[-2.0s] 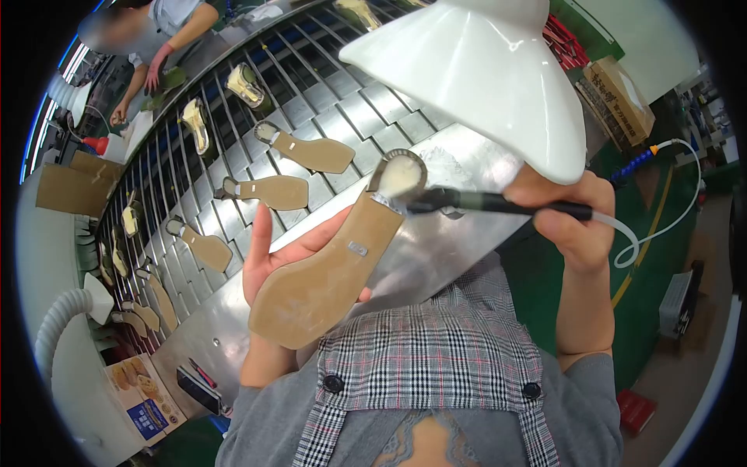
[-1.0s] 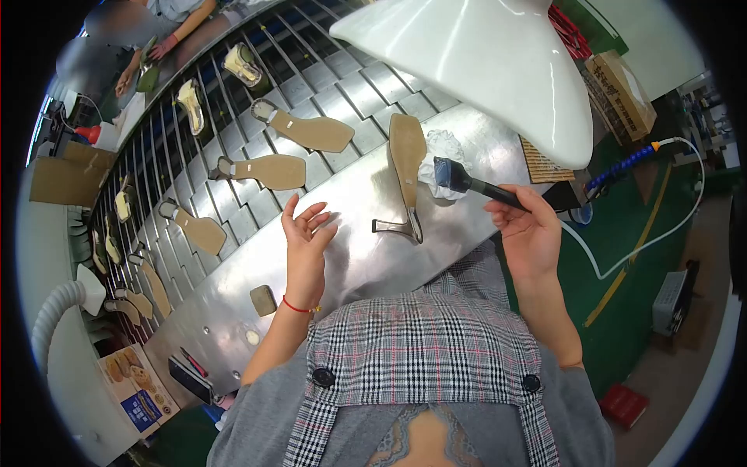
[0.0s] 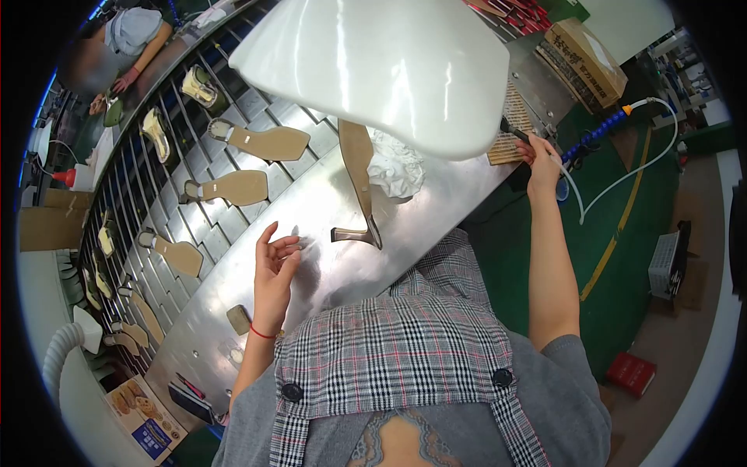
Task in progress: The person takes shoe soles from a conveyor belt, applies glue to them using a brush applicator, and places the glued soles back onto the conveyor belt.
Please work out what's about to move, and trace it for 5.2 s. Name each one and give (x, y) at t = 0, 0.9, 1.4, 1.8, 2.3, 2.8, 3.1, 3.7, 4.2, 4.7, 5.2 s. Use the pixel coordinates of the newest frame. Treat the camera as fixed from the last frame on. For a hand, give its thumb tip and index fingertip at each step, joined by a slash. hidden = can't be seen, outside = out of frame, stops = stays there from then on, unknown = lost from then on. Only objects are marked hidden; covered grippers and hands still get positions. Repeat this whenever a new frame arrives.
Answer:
black glue brush with hose: (523, 138) (512, 138) (513, 139) (512, 138) (513, 131) (508, 160) (393, 237) (308, 315) (301, 317) (311, 364) (305, 381)
tan high-heeled sole: (360, 181) (360, 181) (360, 181) (360, 181) (376, 207) (286, 194) (290, 191) (287, 219) (285, 227) (284, 236) (289, 241)
left hand: (296, 252)/(278, 224) (415, 181)/(412, 179) (342, 202)/(338, 183) (350, 227)/(344, 218) (382, 258)/(377, 240) (295, 227)/(289, 202) (286, 245)/(291, 220) (289, 273)/(267, 220) (278, 280)/(250, 241) (272, 296)/(245, 254) (275, 297)/(253, 261)
right hand: (536, 134)/(528, 134) (524, 145)/(517, 144) (523, 145)/(517, 144) (511, 145)/(515, 136) (516, 140)/(519, 133) (517, 152)/(505, 151) (445, 245)/(414, 219) (343, 350)/(313, 328) (335, 344)/(305, 322) (345, 372)/(307, 361) (334, 390)/(302, 379)

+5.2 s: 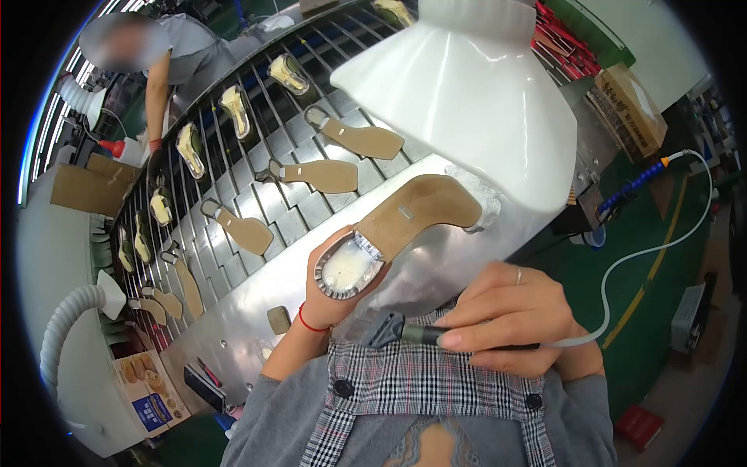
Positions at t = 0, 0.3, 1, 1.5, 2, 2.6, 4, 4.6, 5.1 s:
black glue brush with hose: (446, 337) (440, 294) (446, 297) (476, 299) (425, 302) (519, 260) (507, 240) (355, 288) (316, 347)
tan high-heeled sole: (397, 224) (386, 233) (381, 252) (371, 262) (358, 228) hidden hidden hidden hidden
tan high-heeled sole: (357, 138) (357, 138) (357, 138) (357, 138) (357, 138) hidden (341, 201) (301, 244) (263, 252)
left hand: (382, 272)/(368, 232) (380, 275)/(365, 237) (370, 289)/(347, 243) (363, 290)/(345, 252) (372, 272)/(370, 233) (412, 134)/(409, 119) (304, 157)/(330, 143) (292, 214)/(316, 173) (247, 219)/(265, 172)
right hand: (469, 350)/(452, 330) (464, 330)/(452, 308) (468, 327)/(457, 305) (512, 314)/(499, 278) (441, 313)/(440, 293) (548, 261)/(527, 256) (540, 241)/(517, 228) (356, 292)/(351, 271) (326, 357)/(311, 348)

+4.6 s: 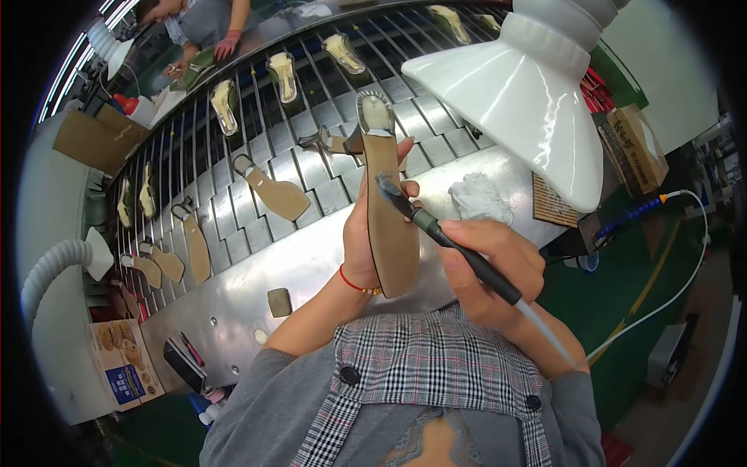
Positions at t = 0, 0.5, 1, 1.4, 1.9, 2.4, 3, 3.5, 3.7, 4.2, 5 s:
black glue brush with hose: (449, 239) (406, 294) (403, 301) (395, 328) (407, 339) (420, 330) (427, 275) (443, 281) (452, 281) (465, 259) (389, 332)
tan high-heeled sole: (388, 196) (352, 195) (334, 205) (317, 215) (315, 240) (294, 274) (245, 340) (250, 349) (255, 348) (251, 366) (280, 254)
left hand: (368, 171)/(391, 141) (321, 166)/(349, 125) (303, 161)/(347, 146) (304, 168)/(351, 148) (314, 172)/(370, 156) (306, 180)/(380, 177) (286, 199)/(390, 209) (272, 208)/(373, 220) (266, 215)/(362, 226) (287, 223)/(368, 245) (365, 286)/(368, 253)
right hand: (447, 245)/(451, 222) (407, 309)/(409, 291) (411, 321)/(402, 300) (409, 341)/(391, 330) (425, 356)/(404, 347) (439, 354)/(418, 339) (439, 306)/(424, 280) (454, 307)/(443, 287) (468, 308)/(457, 280) (476, 289)/(467, 264) (399, 340)/(393, 315)

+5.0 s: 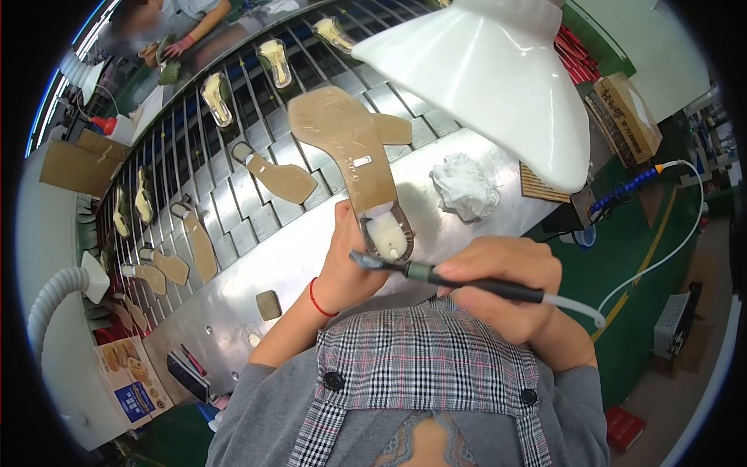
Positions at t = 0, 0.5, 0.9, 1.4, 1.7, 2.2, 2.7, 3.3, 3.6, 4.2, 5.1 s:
black glue brush with hose: (444, 277) (435, 289) (450, 305) (452, 305) (485, 256) (554, 220) (560, 218) (551, 226) (515, 225) (342, 326) (339, 316)
tan high-heeled sole: (356, 163) (370, 203) (364, 217) (370, 228) (399, 241) (645, 234) (506, 79) (498, 80) hidden hidden hidden
tan high-heeled sole: (390, 128) (390, 128) (390, 128) (390, 128) (390, 128) hidden hidden hidden (337, 219) (282, 240) (266, 238)
left hand: (394, 249)/(398, 212) (392, 264)/(381, 219) (375, 284)/(370, 222) (368, 293)/(360, 246) (366, 315)/(362, 268) (395, 224)/(385, 195) (407, 118)/(409, 117) (336, 108)/(335, 109) (295, 155)/(339, 144) (284, 205)/(338, 162) (253, 188)/(291, 152)
right hand: (454, 285)/(448, 256) (449, 313)/(434, 293) (466, 325)/(450, 304) (471, 327)/(455, 312) (497, 289)/(492, 265) (576, 237)/(564, 217) (571, 230)/(565, 214) (565, 236)/(556, 219) (539, 226)/(521, 217) (359, 328)/(345, 317) (357, 336)/(333, 322)

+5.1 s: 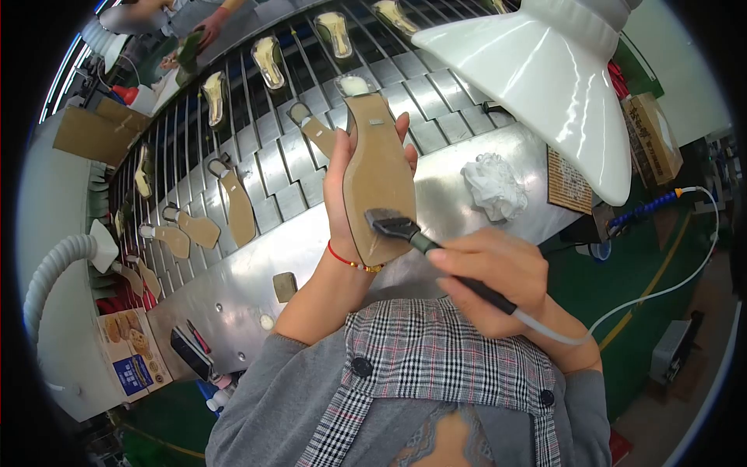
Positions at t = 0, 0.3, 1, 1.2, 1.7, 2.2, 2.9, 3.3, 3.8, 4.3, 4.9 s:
black glue brush with hose: (439, 257) (424, 306) (444, 285) (457, 245) (479, 273) (502, 274) (461, 245) (424, 283) (416, 327) (429, 340) (458, 301)
tan high-heeled sole: (376, 173) (379, 182) (372, 201) (367, 209) (361, 233) (360, 252) (370, 190) (363, 197) (363, 201) (363, 220) (368, 243)
left hand: (339, 136)/(382, 109) (348, 137)/(399, 118) (339, 144)/(408, 135) (327, 148)/(403, 141) (299, 168)/(394, 173) (273, 192)/(385, 206) (385, 256)/(379, 183) (395, 249)/(390, 216) (390, 254)/(377, 225) (371, 288)/(367, 250) (357, 317)/(358, 263)
right hand: (448, 281)/(440, 258) (437, 325)/(422, 311) (456, 310)/(441, 292) (471, 272)/(456, 249) (497, 297)/(477, 281) (522, 306)/(510, 284) (465, 265)/(461, 240) (435, 303)/(425, 280) (425, 331)/(410, 319) (444, 356)/(425, 344) (468, 331)/(461, 313)

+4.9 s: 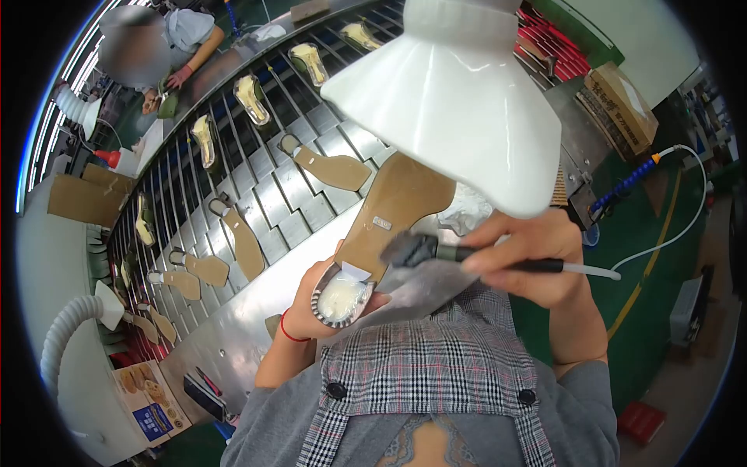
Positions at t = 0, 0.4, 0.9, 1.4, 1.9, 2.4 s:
black glue brush with hose: (470, 256) (532, 225) (534, 186) (529, 187) stops
tan high-heeled sole: (379, 231) (385, 240) (392, 91) (396, 97) stops
left hand: (380, 307)/(373, 255) (396, 291)/(383, 263) (406, 114)/(405, 117) (474, 130)/(466, 106) (472, 98)/(463, 99) (447, 125)/(431, 106)
right hand: (486, 283)/(475, 264) (527, 249)/(516, 224) (525, 200)/(526, 187) (521, 207)/(525, 185) stops

